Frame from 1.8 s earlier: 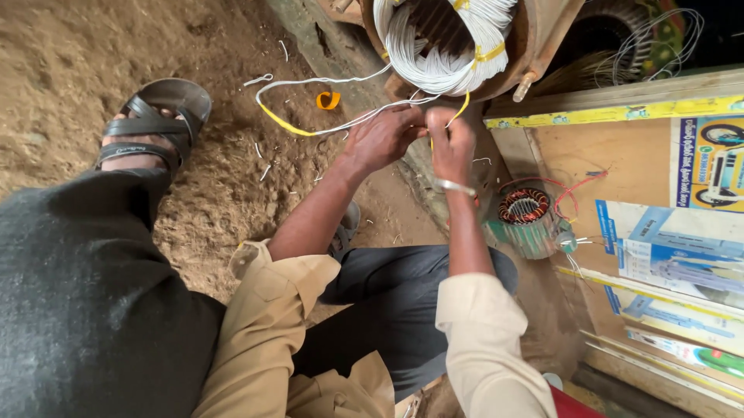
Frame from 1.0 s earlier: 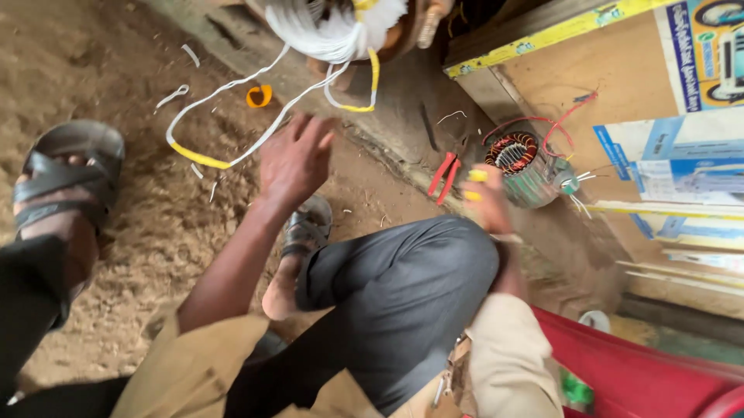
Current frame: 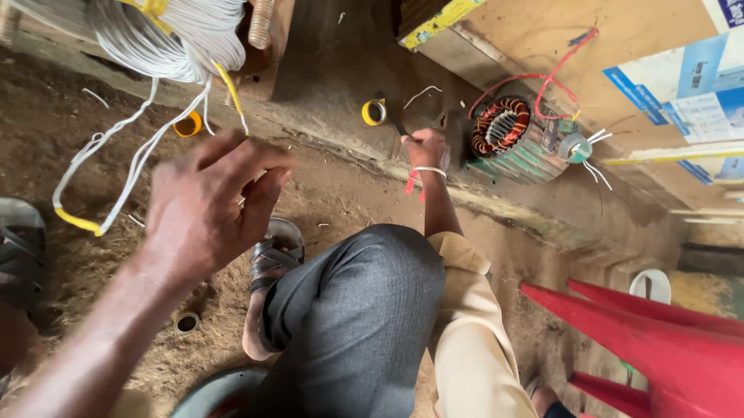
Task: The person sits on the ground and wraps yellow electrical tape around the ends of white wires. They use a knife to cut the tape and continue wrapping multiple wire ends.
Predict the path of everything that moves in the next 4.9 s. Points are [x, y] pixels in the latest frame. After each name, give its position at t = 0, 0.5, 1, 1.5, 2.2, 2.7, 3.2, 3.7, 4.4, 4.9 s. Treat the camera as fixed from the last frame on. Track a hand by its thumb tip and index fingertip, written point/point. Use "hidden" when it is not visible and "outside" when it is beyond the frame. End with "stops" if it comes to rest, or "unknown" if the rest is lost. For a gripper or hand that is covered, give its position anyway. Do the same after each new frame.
yellow electrical tape roll: [373, 113] [373, 113] [380, 197] [218, 330] [264, 267] [284, 291] [247, 306] stops
black tape strip with orange backing: [402, 131] [410, 115] [423, 132] [305, 241] [314, 169] [267, 259] [194, 360] [216, 384] [223, 393] [207, 345]
short white wire loop with yellow tape: [244, 128] [244, 128] [244, 128] [244, 128] [244, 128] [244, 128] [244, 128] [278, 167] [267, 166] [269, 168]
left hand: [281, 167]/[284, 163] [167, 320]/[186, 284] outside/[143, 357] [175, 363]/[178, 310] [269, 278]/[255, 266] [281, 321]/[275, 298] [192, 405]/[186, 377] outside/[179, 402] outside/[179, 412] [196, 412]/[183, 385]
right hand: [402, 137]/[412, 136] [432, 128]/[437, 127] [449, 99]/[458, 94] [357, 206]/[373, 195] [361, 155]/[383, 145] [299, 246]/[312, 226] [269, 299]/[243, 273] [252, 113]/[235, 122] [246, 119]/[241, 130] [240, 134]/[253, 140]

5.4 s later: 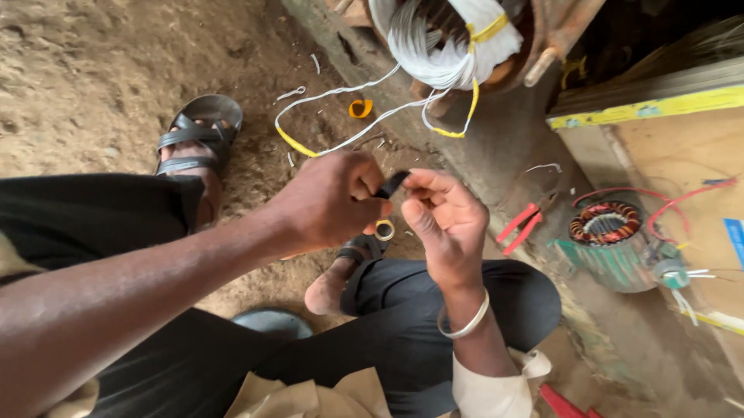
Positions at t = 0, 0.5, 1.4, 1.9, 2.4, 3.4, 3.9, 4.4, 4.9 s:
black tape strip with orange backing: [392, 183] [413, 186] [411, 191] [420, 191] [421, 202] [421, 224] [420, 243] [433, 195] [431, 193]
left hand: [384, 208]/[374, 198] [393, 200]/[392, 192] [397, 201]/[401, 196] [397, 206]/[409, 199] [407, 212]/[406, 191] [412, 202]/[417, 189] [418, 208]/[422, 192] [414, 208]/[419, 194] [423, 210]/[409, 199]
right hand: [414, 203]/[418, 180] [416, 191]/[432, 189] [410, 208]/[420, 196] [429, 209]/[434, 189] [437, 209]/[438, 177] [439, 197]/[439, 162] [445, 203]/[440, 168] [441, 198]/[442, 171] [436, 202]/[450, 171]

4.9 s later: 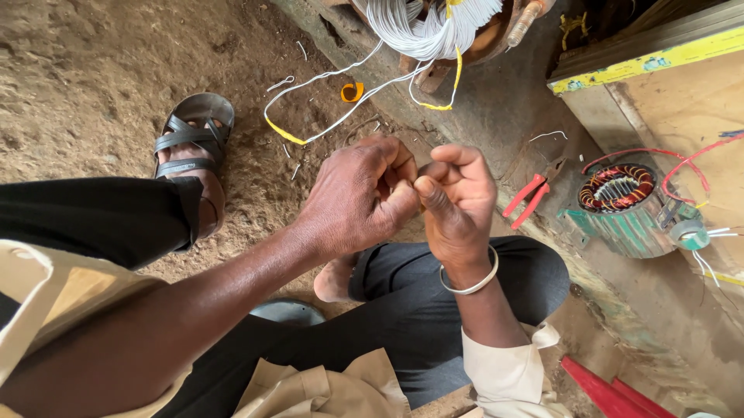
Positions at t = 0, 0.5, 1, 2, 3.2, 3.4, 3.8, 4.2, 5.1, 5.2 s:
black tape strip with orange backing: [420, 174] [416, 211] [418, 212] [414, 178] [408, 171] [409, 172] [405, 168] [448, 177] [389, 201] [397, 190]
left hand: [411, 193]/[398, 183] [411, 187]/[414, 172] [404, 190]/[407, 174] [412, 189]/[399, 169] [392, 183]/[393, 175] [396, 178]/[397, 172] [416, 183]/[389, 172] [428, 219]/[411, 210] [375, 170]/[371, 170] [378, 159]/[372, 155]
right hand: [425, 183]/[439, 149] [437, 175]/[445, 146] [432, 179]/[439, 148] [424, 180]/[433, 149] [416, 178]/[441, 148] [421, 175]/[444, 152] [418, 175]/[443, 161] [487, 141]/[499, 148] [402, 184]/[385, 165] [401, 183]/[392, 174]

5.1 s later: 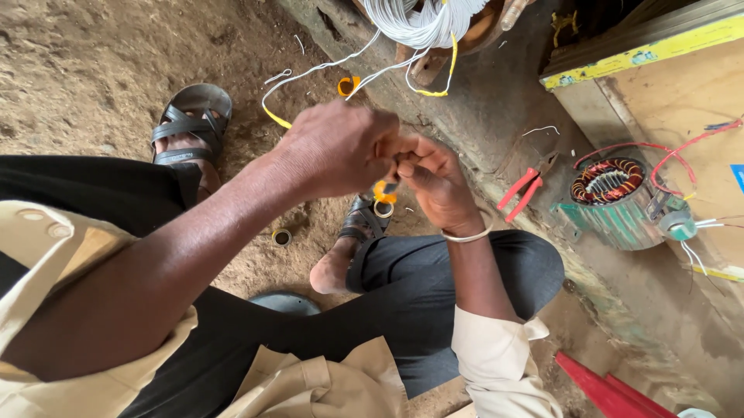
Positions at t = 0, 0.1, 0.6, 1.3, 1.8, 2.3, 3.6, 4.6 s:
black tape strip with orange backing: [389, 183] [398, 174] [408, 127] [406, 118] [408, 109] [421, 69] [402, 57] [425, 64]
short white wire loop with yellow tape: [442, 94] [442, 94] [436, 93] [435, 92] [437, 90] [436, 74] [438, 86] [453, 43]
left hand: [377, 153]/[372, 153] [380, 142]/[373, 139] [388, 108]/[387, 77] [395, 83]/[409, 65] [391, 83]/[405, 77] [401, 85]/[409, 67] [394, 84]/[409, 84] [403, 87]/[419, 74]
right hand: [404, 166]/[386, 147] [402, 166]/[393, 158] [418, 97]/[421, 96] [412, 94]/[417, 87] [409, 106]/[406, 112] [438, 57]/[431, 57] [443, 92]/[443, 73] [447, 47]/[434, 54]

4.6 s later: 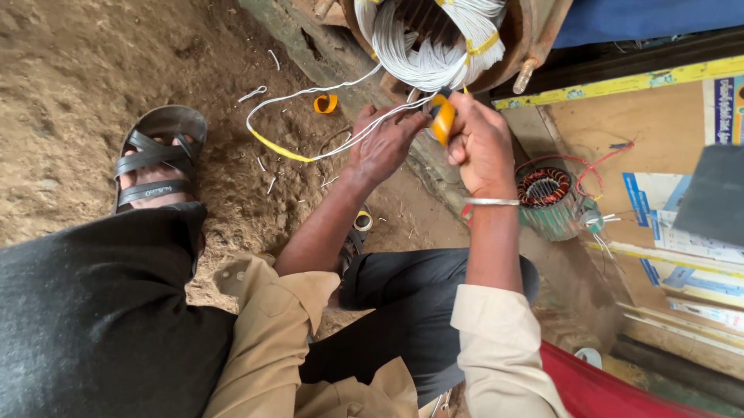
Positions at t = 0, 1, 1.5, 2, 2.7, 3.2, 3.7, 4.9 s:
black tape strip with orange backing: [441, 114] [426, 103] [425, 113] [405, 170] [421, 153] [429, 134] [419, 105] [435, 130]
short white wire loop with yellow tape: [464, 91] [445, 135] [441, 135] [441, 135] [449, 134] [461, 113] [444, 131] [464, 104]
left hand: [411, 128]/[428, 117] [417, 146]/[430, 130] [411, 148]/[420, 136] [409, 148]/[423, 140] [417, 124]/[419, 123] [407, 138]/[429, 120] [408, 135]/[428, 123] [418, 137]/[432, 116]
right hand: [467, 104]/[448, 103] [452, 137]/[455, 102] [449, 144]/[460, 111] [418, 156]/[416, 143] [425, 163]/[422, 168] [450, 108]/[436, 115] [437, 142]/[455, 110] [452, 110]/[443, 110]

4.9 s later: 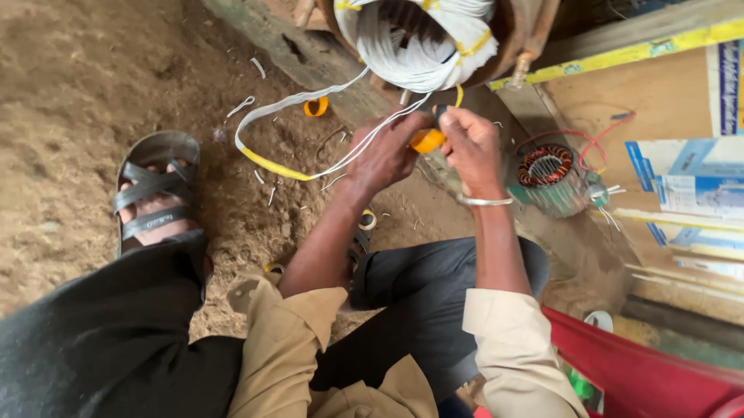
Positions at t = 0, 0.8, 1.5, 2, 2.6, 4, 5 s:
black tape strip with orange backing: [430, 134] [432, 157] [423, 110] [428, 142] [437, 140] [431, 117] [435, 144]
short white wire loop with yellow tape: [457, 104] [445, 128] [441, 121] [442, 129] [453, 90] [443, 112] [439, 122]
left hand: [414, 143]/[426, 121] [417, 134]/[428, 120] [416, 132]/[418, 117] [422, 137]/[426, 126] [418, 138]/[428, 120] [410, 136]/[430, 113] [430, 131]/[424, 123]
right hand: [445, 112]/[436, 111] [433, 151]/[430, 149] [468, 109]/[465, 94] [435, 143]/[434, 136] [426, 99]/[427, 105] [432, 92]/[441, 122] [448, 137]/[444, 124]

